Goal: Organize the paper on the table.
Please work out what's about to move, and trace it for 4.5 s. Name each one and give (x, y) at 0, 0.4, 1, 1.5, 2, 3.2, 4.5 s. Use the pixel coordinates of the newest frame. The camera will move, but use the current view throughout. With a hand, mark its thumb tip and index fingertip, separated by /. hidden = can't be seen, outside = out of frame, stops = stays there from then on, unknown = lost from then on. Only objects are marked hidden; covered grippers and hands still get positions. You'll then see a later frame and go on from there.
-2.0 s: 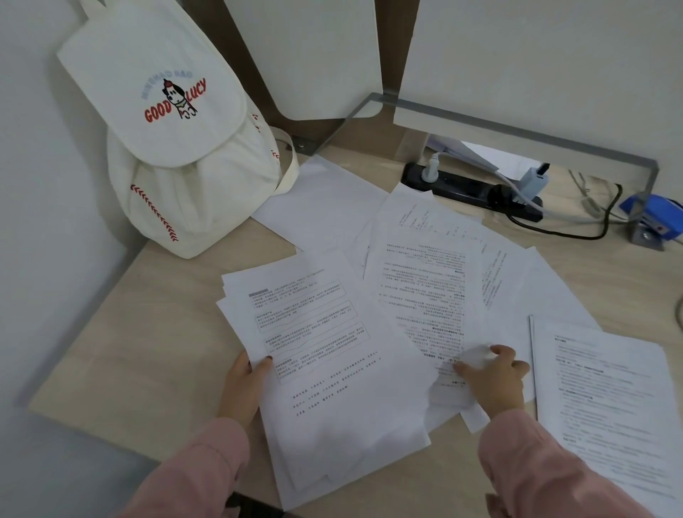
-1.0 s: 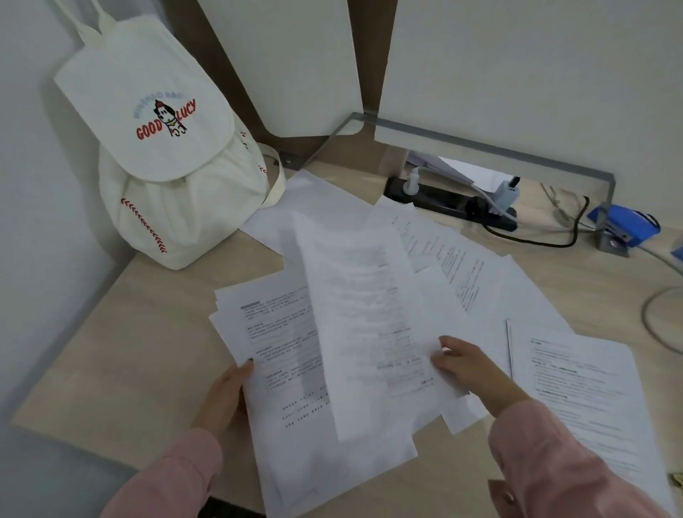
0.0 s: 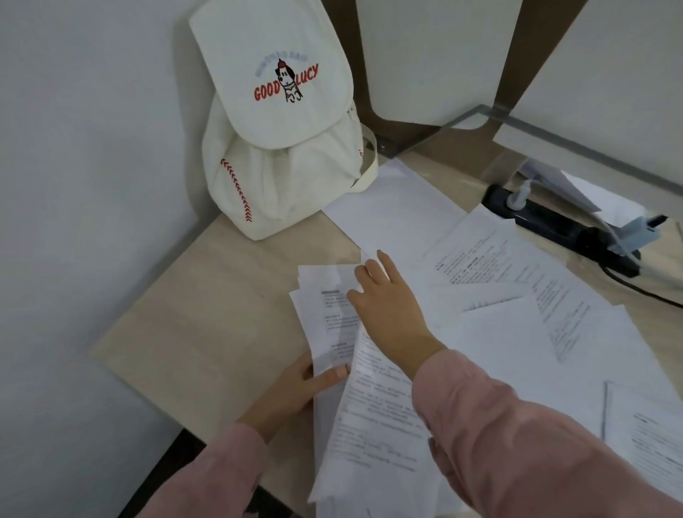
bunch of printed sheets: (329, 326) (311, 301) (447, 319) (571, 344) (585, 369) hidden hidden
printed text sheet: (379, 401) (365, 390) (442, 311) (550, 351) (573, 367) outside outside
printed text sheet: (502, 358) (502, 358) (502, 358) (502, 358) (502, 358) (502, 358) (512, 380)
left hand: (354, 359)/(352, 342) (330, 362)/(335, 338) (375, 307)/(385, 283) (481, 328)/(497, 297) (502, 351)/(517, 323) (631, 485)/(614, 449) (419, 399)/(434, 385)
right hand: (380, 333)/(368, 318) (353, 307)/(345, 272) (505, 340)/(495, 305) (616, 396)/(622, 373) (651, 426)/(657, 401) outside (584, 439)/(572, 431)

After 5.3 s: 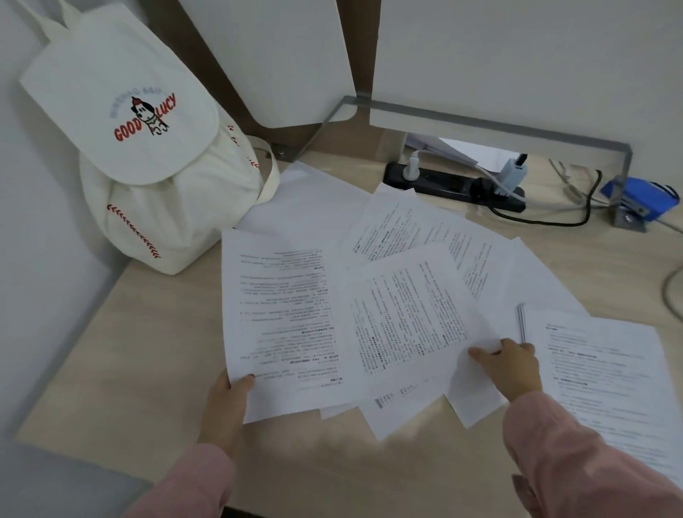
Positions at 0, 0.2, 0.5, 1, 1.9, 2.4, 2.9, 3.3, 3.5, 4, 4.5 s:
printed text sheet: (288, 320) (280, 320) (299, 309) (308, 330) (321, 366) (340, 345) (345, 380) (380, 427) hidden hidden hidden
printed text sheet: (406, 315) (403, 317) (431, 302) (432, 336) (438, 326) (549, 233) (385, 303) (348, 332) (339, 354) stops
printed text sheet: (427, 235) (427, 235) (427, 235) (427, 235) (427, 235) (427, 235) (427, 235) (427, 235) (427, 235) (418, 251) (425, 245)
left hand: (254, 375)/(258, 357) (249, 375)/(250, 359) (280, 359)/(283, 347) (378, 402)/(380, 448) (364, 315)/(357, 292) (300, 284)/(303, 277) (304, 290)/(317, 291) (311, 321)/(308, 307) (294, 326)/(294, 308) (289, 336)/(289, 319) (291, 342)/(287, 328)
right hand: (471, 349)/(494, 348) (479, 341)/(477, 346) (517, 336)/(521, 347) (464, 395)/(458, 396) (477, 362)/(467, 360) (559, 323)/(557, 309) (425, 386)/(430, 392) (477, 354)/(472, 354) (490, 324)/(501, 318) (463, 313)/(458, 309) (487, 297)/(464, 278)

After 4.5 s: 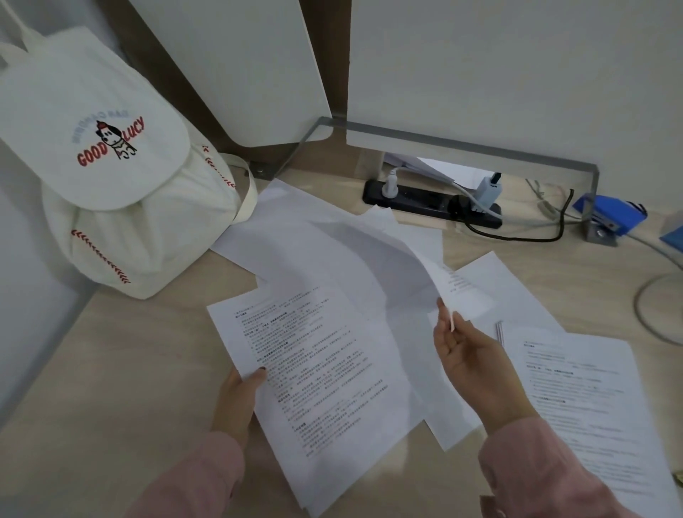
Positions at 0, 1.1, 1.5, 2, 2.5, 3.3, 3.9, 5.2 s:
printed text sheet: (400, 267) (314, 380) (306, 386) (304, 392) (314, 432) (256, 318) hidden hidden
printed sheet with text boxes: (502, 304) (502, 304) (470, 363) (465, 363) (374, 327) (338, 367) (303, 391) (371, 332)
left hand: (268, 368)/(264, 353) (258, 392)/(258, 367) (242, 396)/(246, 381) (248, 390)/(245, 373) (246, 392)/(250, 376) (253, 388)/(260, 374) (270, 385)/(272, 367) (299, 350)/(302, 313)
right hand: (458, 325)/(440, 301) (423, 427)/(434, 392) (438, 444)/(435, 406) (442, 363)/(423, 363) (479, 317)/(453, 291) (391, 391)/(383, 383) (373, 333)/(362, 325) (441, 350)/(426, 339)

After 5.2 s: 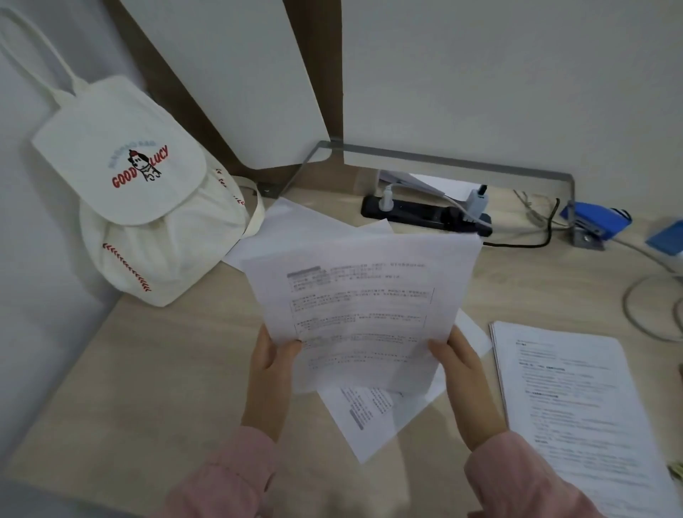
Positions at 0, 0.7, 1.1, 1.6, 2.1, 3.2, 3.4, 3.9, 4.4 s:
printed sheet with text boxes: (361, 315) (533, 410) (597, 442) (584, 442) (553, 411) stops
printed sheet with text boxes: (288, 226) (288, 226) (288, 226) (288, 226) (288, 226) (323, 263) (325, 261) (332, 264) (354, 242)
left hand: (301, 341)/(303, 308) (474, 381)/(485, 373) (541, 420)/(548, 405) (539, 432)/(516, 395) (462, 412)/(453, 384) (342, 321)/(334, 290) (343, 322)/(332, 290) (318, 355)/(327, 327) (334, 260)/(346, 241)
right hand: (429, 339)/(414, 328) (612, 427)/(593, 409) (675, 457)/(656, 439) (644, 437)/(642, 415) (587, 402)/(586, 373) (407, 295)/(428, 288) (394, 295)/(415, 275) (395, 298)/(408, 275) (435, 308)/(437, 299)

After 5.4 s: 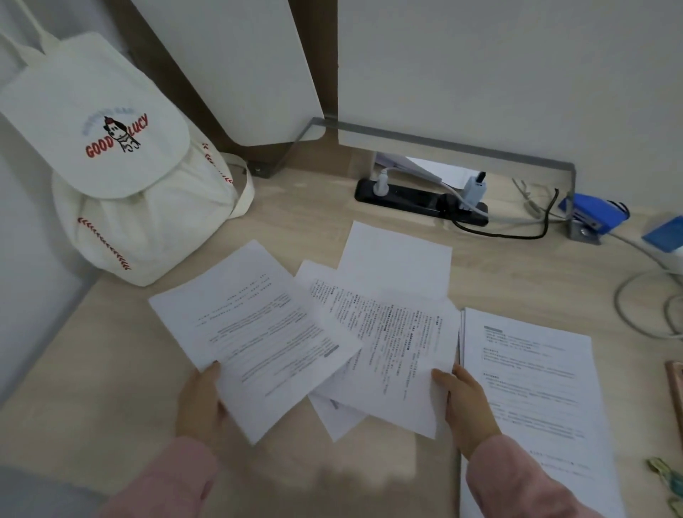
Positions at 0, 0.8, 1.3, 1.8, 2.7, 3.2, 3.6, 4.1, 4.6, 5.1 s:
printed sheet with text boxes: (256, 336) (351, 355) (312, 391) (282, 384) (287, 419) (291, 462) hidden hidden hidden hidden
printed text sheet: (384, 347) (388, 431) (391, 342) (271, 283) hidden hidden hidden hidden hidden hidden
printed text sheet: (397, 265) (397, 265) (397, 265) (387, 299) (293, 321) (308, 347) (278, 362) (246, 378) (250, 380) (259, 379)
printed sheet with text boxes: (336, 417) (336, 417) (336, 417) (336, 417) (336, 417) (336, 417) (388, 318) (357, 328) (367, 342) (399, 255)
left hand: (221, 362)/(228, 354) (320, 344)/(327, 370) (289, 343)/(296, 338) (232, 358)/(240, 348) (227, 340)/(247, 344) (258, 363)/(264, 354) (223, 360)/(228, 343) (191, 389)/(195, 375) (192, 391)/(195, 376) (207, 385)/(210, 372)
right hand: (434, 373)/(426, 360) (427, 390)/(414, 373) (417, 342)/(408, 340) (407, 359)/(437, 347) (335, 408)/(316, 379) (307, 406)/(300, 398) (393, 346)/(411, 312) (361, 333)/(383, 303) (376, 325)/(397, 314) (445, 264)/(445, 258)

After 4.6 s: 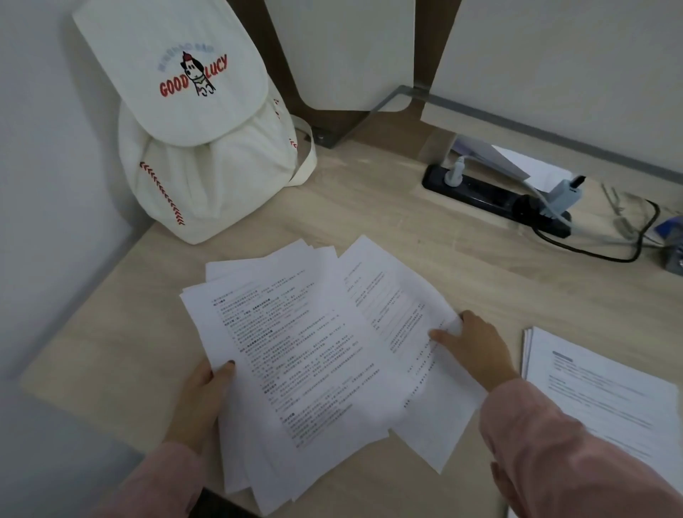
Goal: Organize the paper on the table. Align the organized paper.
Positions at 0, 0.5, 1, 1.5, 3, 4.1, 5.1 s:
thick stack of printed papers: (603, 411) (603, 411) (603, 411) (603, 411) (603, 411) (595, 472) outside
printed sheet with text boxes: (411, 342) (484, 259) (356, 364) (408, 287) (647, 481) (602, 468) outside
left hand: (232, 362)/(235, 346) (249, 359)/(250, 346) (315, 340)/(316, 334) (324, 297)/(332, 268) (549, 408)/(561, 399) (489, 420)/(496, 403) (581, 373)/(581, 340)
right hand: (432, 328)/(453, 320) (546, 279)/(545, 273) (415, 357)/(415, 348) (463, 294)/(461, 270) (671, 471)/(660, 469) (620, 460)/(605, 430) (664, 407)/(677, 404)

